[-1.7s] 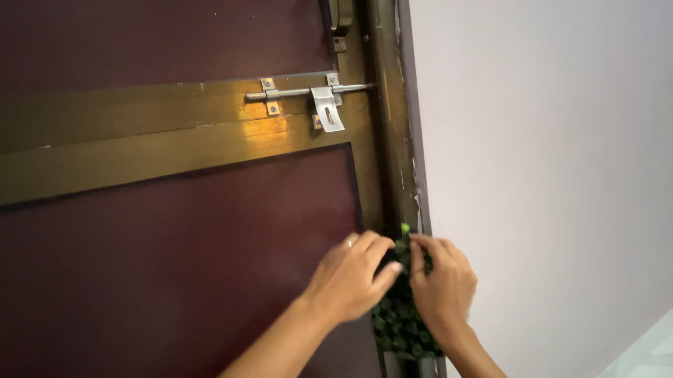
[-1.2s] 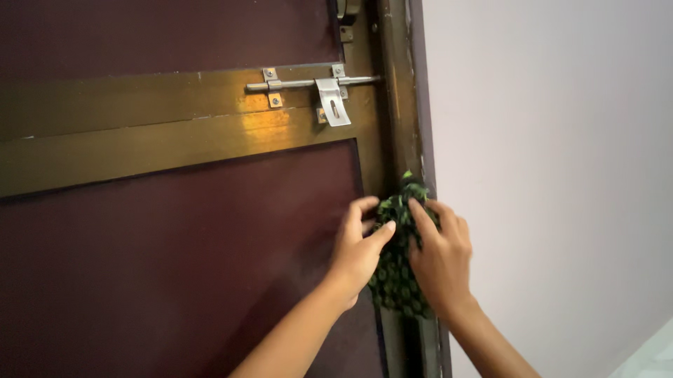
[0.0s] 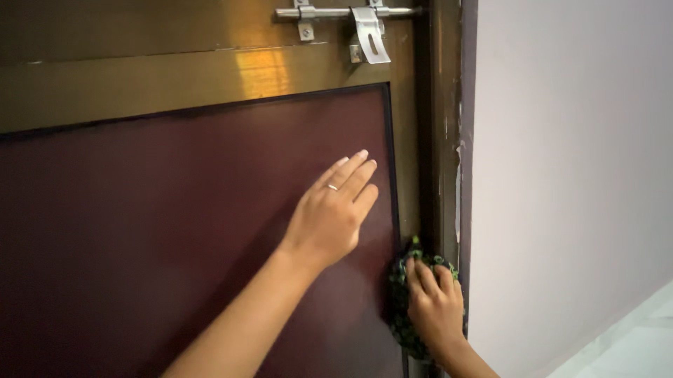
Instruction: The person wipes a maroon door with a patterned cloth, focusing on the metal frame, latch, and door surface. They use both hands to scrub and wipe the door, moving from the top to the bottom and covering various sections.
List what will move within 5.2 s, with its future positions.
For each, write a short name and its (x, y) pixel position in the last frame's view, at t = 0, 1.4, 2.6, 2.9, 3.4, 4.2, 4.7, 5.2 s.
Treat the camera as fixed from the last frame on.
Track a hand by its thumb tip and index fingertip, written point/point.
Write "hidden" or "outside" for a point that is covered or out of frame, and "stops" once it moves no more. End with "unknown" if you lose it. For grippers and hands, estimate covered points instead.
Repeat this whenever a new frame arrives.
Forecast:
black cloth with green pattern: (423, 299) outside outside outside (51, 284) (317, 287) (339, 252) (193, 258)
left hand: (355, 200)/(368, 191) outside outside outside outside (162, 350)/(97, 291) (185, 335)/(140, 280) (143, 292)/(99, 245)
right hand: (420, 282)/(409, 255) outside outside outside (9, 309)/outside (304, 278)/(323, 257) (330, 235)/(335, 218) (182, 263)/(158, 242)

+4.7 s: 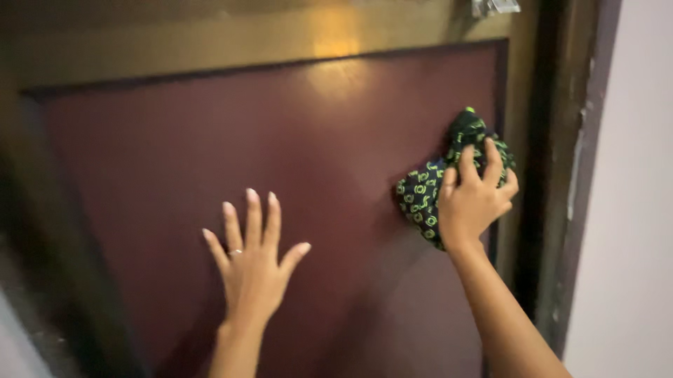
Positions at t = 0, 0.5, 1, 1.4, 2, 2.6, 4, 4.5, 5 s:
black cloth with green pattern: (454, 184) (311, 180) (463, 199) (505, 229) (508, 237) (512, 234) (533, 248) (526, 247) (523, 230)
left hand: (309, 245)/(272, 196) (278, 207)/(243, 165) (354, 240)/(340, 191) (392, 261)/(378, 210) (384, 264)/(378, 213) (383, 264)/(378, 215) (381, 268)/(376, 220) (382, 268)/(377, 219) (463, 253)/(468, 181)
right hand: (445, 166)/(452, 146) (302, 185)/(282, 164) (461, 179)/(467, 160) (503, 211)/(510, 196) (500, 209)/(512, 196) (503, 205)/(514, 195) (512, 213)/(511, 199) (512, 215)/(509, 196) (515, 197)/(507, 179)

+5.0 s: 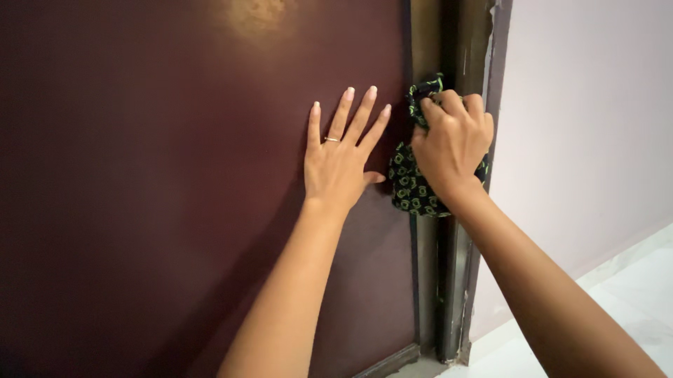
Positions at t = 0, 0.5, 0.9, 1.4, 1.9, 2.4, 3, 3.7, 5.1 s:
black cloth with green pattern: (433, 155) (435, 171) (442, 187) (452, 175) (453, 171) (458, 163) (442, 195) (446, 180) (455, 195)
right hand: (429, 123)/(424, 105) (427, 140)/(423, 123) (426, 153)/(427, 134) (432, 127)/(430, 114) (432, 125)/(433, 109) (433, 126)/(434, 109) (423, 170)/(422, 140) (428, 149)/(428, 114) (429, 168)/(430, 141)

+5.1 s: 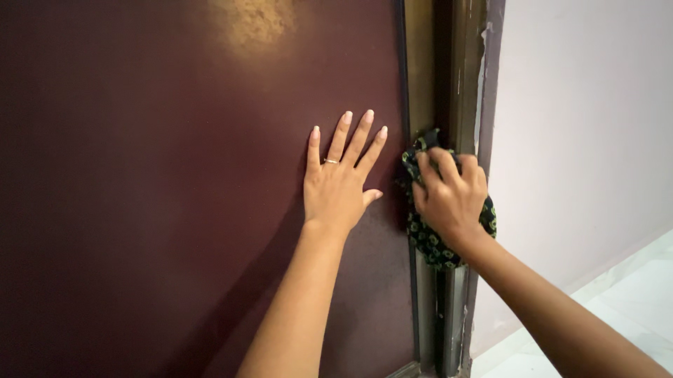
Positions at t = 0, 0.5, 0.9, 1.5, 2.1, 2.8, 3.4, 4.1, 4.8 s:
black cloth with green pattern: (447, 202) (441, 192) (441, 193) (438, 192) (439, 195) (427, 207) (288, 236) (277, 235) (190, 260)
left hand: (379, 196)/(386, 129) (377, 194)/(384, 127) (377, 194)/(384, 127) (375, 194)/(382, 127) (374, 196)/(382, 128) (371, 200)/(378, 129) (206, 206)/(180, 166) (121, 206)/(59, 165) outside
right hand: (421, 177)/(421, 151) (416, 162)/(419, 132) (418, 163)/(421, 134) (416, 163)/(418, 131) (417, 165)/(419, 136) (398, 174)/(398, 153) (230, 236)/(224, 214) (231, 224)/(214, 216) (120, 259)/(112, 250)

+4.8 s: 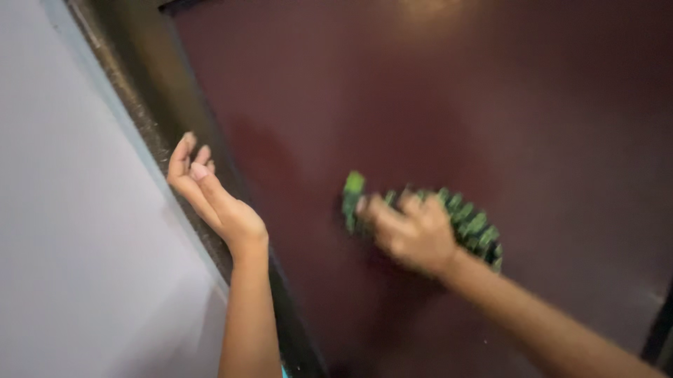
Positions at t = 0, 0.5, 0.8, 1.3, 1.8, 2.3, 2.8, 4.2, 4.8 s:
black cloth with green pattern: (426, 224) (352, 217) (433, 271) (528, 196) (558, 197) (588, 210) (505, 211) (474, 219) (469, 220)
left hand: (197, 168)/(184, 140) (192, 175)/(207, 165) (232, 170)/(240, 164) (330, 164)/(309, 134) (382, 184)/(359, 151) (402, 200)/(401, 168) (404, 203)/(405, 172) (394, 205)/(386, 169) (391, 212)/(387, 168)
right hand: (374, 212)/(370, 203) (300, 218)/(285, 201) (376, 278)/(365, 269) (483, 177)/(474, 165) (509, 170)/(508, 155) (549, 184)/(544, 172) (465, 196)/(461, 172) (419, 204)/(416, 188) (415, 207)/(408, 186)

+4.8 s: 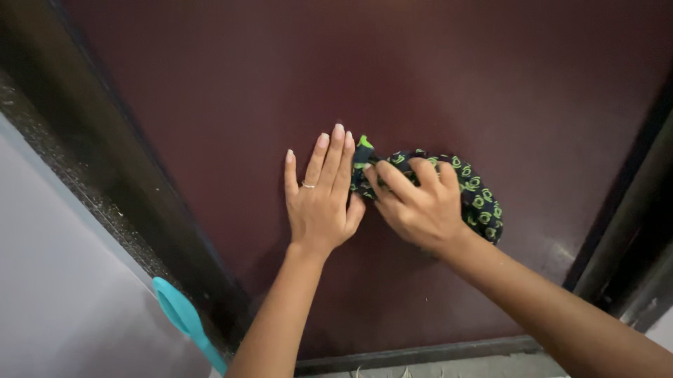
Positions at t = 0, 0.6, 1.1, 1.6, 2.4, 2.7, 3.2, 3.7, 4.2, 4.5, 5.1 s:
black cloth with green pattern: (433, 192) (490, 144) (567, 147) (477, 207) (420, 240) (398, 150) (308, 224) (379, 280) (455, 232) (493, 241) (488, 275)
left hand: (353, 187)/(346, 139) (348, 184)/(346, 141) (361, 186)/(348, 144) (375, 193)/(369, 155) (328, 176)/(314, 135) (210, 131)/(169, 97) (211, 142)/(168, 116) (297, 200)/(266, 170) (345, 225)/(340, 193) (378, 294)/(393, 259) (367, 298)/(392, 259)
right hand: (378, 180)/(370, 158) (460, 104)/(457, 80) (559, 114)/(553, 94) (426, 202)/(426, 204) (368, 240)/(354, 236) (355, 123)/(342, 102) (246, 237)/(242, 225) (346, 303)/(329, 289) (411, 239)/(408, 237) (444, 262)/(427, 262) (459, 299)/(450, 298)

